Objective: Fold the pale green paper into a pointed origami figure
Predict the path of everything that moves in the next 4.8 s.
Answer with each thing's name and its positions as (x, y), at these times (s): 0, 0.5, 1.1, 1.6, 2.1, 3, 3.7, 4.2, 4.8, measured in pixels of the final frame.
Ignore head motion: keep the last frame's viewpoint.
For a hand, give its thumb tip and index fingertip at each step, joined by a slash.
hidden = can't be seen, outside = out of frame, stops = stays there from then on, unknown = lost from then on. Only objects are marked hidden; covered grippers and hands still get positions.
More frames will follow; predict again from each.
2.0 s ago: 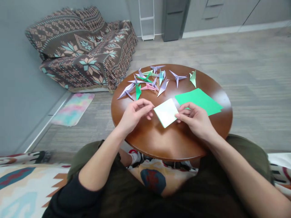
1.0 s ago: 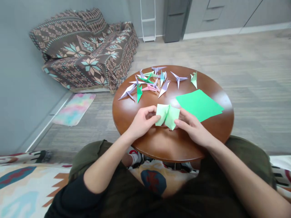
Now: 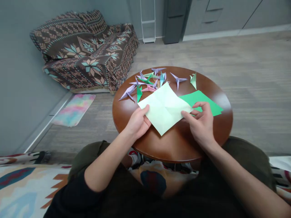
pale green origami paper: (165, 108) (166, 106) (170, 114) (169, 122) (165, 118) (166, 116) (175, 113) (172, 109) (166, 115)
left hand: (151, 105)/(155, 102) (156, 110)/(152, 101) (163, 118)/(160, 120) (169, 120)/(167, 128) (165, 117)/(166, 105) (173, 124)/(165, 111) (165, 114)/(168, 108) (159, 107)/(159, 100) (159, 108)/(162, 105)
right hand: (182, 111)/(194, 108) (181, 111)/(188, 100) (172, 119)/(174, 120) (167, 123)/(170, 115) (174, 116)/(179, 124) (170, 118)/(170, 119) (182, 111)/(185, 115) (186, 107)/(189, 101) (176, 114)/(173, 113)

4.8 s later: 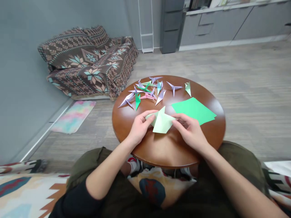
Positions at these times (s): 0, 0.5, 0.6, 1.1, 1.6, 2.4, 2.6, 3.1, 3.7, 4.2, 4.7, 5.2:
pale green origami paper: (162, 121) (162, 117) (161, 116) (161, 116) (160, 118) (155, 119) (160, 121) (159, 123) (162, 129) (164, 126) (164, 128) (168, 129)
left hand: (155, 115)/(158, 112) (158, 119)/(154, 110) (158, 120)/(154, 109) (155, 116)/(152, 111) (149, 112)/(155, 108) (152, 115)/(154, 109) (157, 118)/(160, 112) (149, 113)/(163, 113) (152, 113)/(167, 120) (158, 118)/(158, 116) (148, 111)/(151, 115) (152, 121)/(151, 123)
right hand: (171, 121)/(168, 120) (173, 120)/(175, 111) (173, 120)/(175, 110) (172, 119)/(177, 110) (178, 119)/(174, 119) (164, 132)/(159, 118) (162, 134)/(152, 127) (159, 136)/(150, 127) (168, 125)/(169, 129) (172, 124)/(175, 127) (172, 124)/(175, 128) (175, 125)/(179, 129)

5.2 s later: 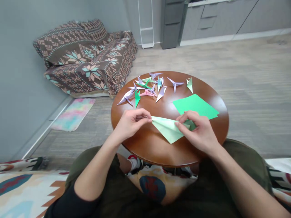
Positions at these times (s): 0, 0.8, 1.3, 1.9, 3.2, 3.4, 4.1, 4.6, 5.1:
pale green origami paper: (169, 128) (167, 129) (163, 130) (163, 133) (165, 136) stops
left hand: (152, 119)/(152, 121) (162, 120)/(164, 117) (162, 121)/(163, 120) (162, 121)/(162, 121) (164, 123)/(162, 122) (164, 122)/(162, 121) (159, 116)/(157, 118) (162, 121)/(163, 121) (162, 120)/(161, 121)
right hand: (176, 123)/(181, 127) (175, 124)/(180, 128) (168, 125)/(170, 130) (164, 129)/(165, 133) (165, 129)/(167, 137) (165, 128)/(165, 136) (165, 132)/(167, 137) (165, 131)/(167, 136) (164, 129)/(166, 137)

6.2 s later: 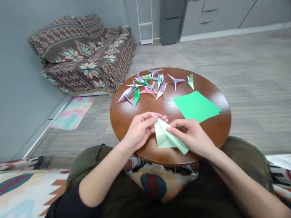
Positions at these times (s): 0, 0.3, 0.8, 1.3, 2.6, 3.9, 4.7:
left hand: (161, 117)/(162, 117) (158, 114)/(161, 114) (162, 119)/(162, 117) (162, 119)/(160, 117) (161, 118)/(160, 118) (162, 120)/(160, 124) (161, 118)/(161, 120)
right hand: (164, 129)/(168, 136) (165, 128)/(168, 136) (167, 126)/(173, 127) (169, 126)/(174, 132) (169, 126)/(173, 132) (167, 129)/(169, 136) (167, 129)/(169, 136)

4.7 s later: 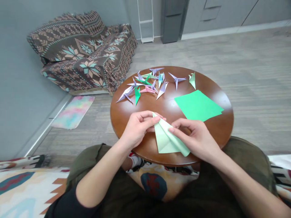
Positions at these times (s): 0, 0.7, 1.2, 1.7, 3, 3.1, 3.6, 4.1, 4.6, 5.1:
left hand: (162, 118)/(162, 119) (164, 120)/(162, 119) (164, 120)/(161, 120) (168, 126)/(167, 125) (159, 114)/(154, 117) (159, 113)/(157, 114) (163, 119)/(162, 119) (166, 121)/(164, 121) (164, 119)/(160, 122) (161, 117)/(158, 118)

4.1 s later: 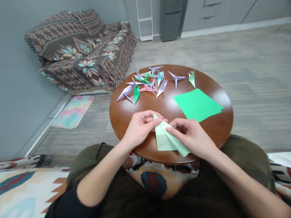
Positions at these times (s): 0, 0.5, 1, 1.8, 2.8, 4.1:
pale green origami paper: (167, 137) (167, 137) (168, 135) (168, 136) (168, 136) (169, 143)
left hand: (165, 120)/(163, 120) (163, 117)/(159, 121) (160, 116)/(157, 117) (161, 117)/(160, 120) (170, 127)/(169, 124) (163, 134)/(164, 134)

